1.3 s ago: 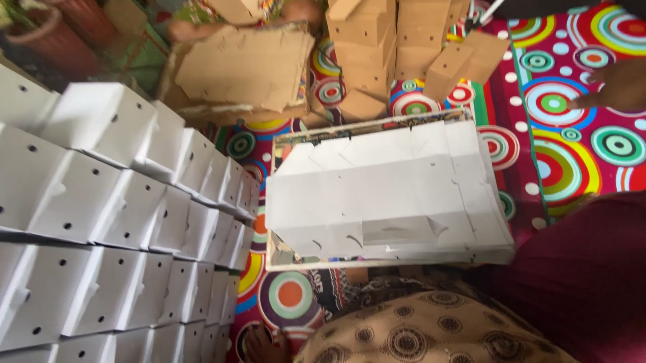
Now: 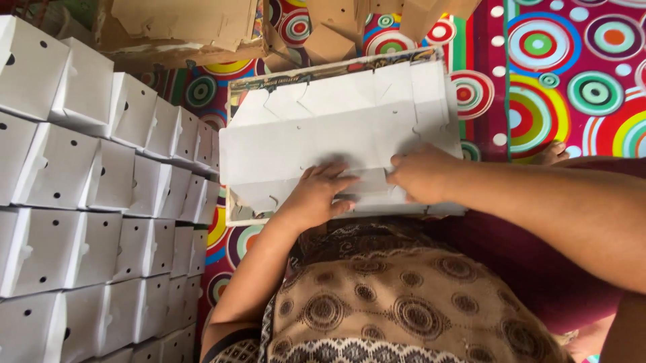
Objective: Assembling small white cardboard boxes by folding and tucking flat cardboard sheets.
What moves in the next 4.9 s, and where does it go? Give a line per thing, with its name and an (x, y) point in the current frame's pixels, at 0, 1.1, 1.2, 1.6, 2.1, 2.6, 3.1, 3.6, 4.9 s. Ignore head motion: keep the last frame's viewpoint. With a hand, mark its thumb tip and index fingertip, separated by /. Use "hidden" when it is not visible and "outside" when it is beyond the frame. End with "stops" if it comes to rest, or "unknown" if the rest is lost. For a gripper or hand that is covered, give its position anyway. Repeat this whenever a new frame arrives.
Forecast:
white cardboard box blank: (335, 144) (322, 153) (322, 153) (327, 155) (330, 153) (327, 155) (313, 140) (317, 128) (312, 105)
left hand: (348, 207)/(355, 183) (347, 198)/(338, 187) (347, 199)/(340, 186) (351, 189)/(345, 190) (350, 186)/(348, 186) (335, 173)/(334, 172) (350, 149)/(351, 146) (347, 130)/(346, 130) (324, 122)/(311, 115)
right hand: (408, 198)/(396, 184) (428, 205)/(406, 181) (425, 198)/(405, 181) (405, 206)/(402, 190) (423, 184)/(420, 179) (416, 156)/(415, 158) (381, 128)/(385, 136) (364, 125)/(364, 118) (362, 117)/(361, 126)

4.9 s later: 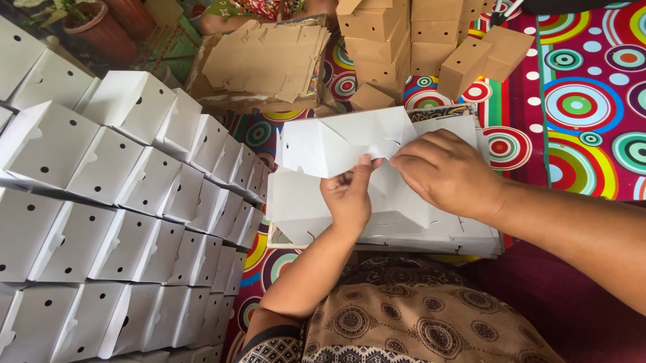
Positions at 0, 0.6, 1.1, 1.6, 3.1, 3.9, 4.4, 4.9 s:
white cardboard box blank: (355, 143) (376, 145) (361, 143) (362, 150) (411, 213) (412, 207) (392, 216) (390, 219)
left hand: (366, 158)/(356, 151) (389, 168)/(380, 158) (375, 162)/(366, 154) (387, 172)/(375, 157) (355, 207)/(365, 190) (386, 229)/(381, 242) (384, 226)/(383, 229) (390, 213)/(392, 215)
right hand: (401, 157)/(399, 164) (402, 145)/(402, 157) (397, 170)/(403, 163) (399, 165)/(396, 169) (389, 166)/(419, 181) (382, 179)/(421, 178) (374, 215)/(407, 204) (415, 207)/(395, 205)

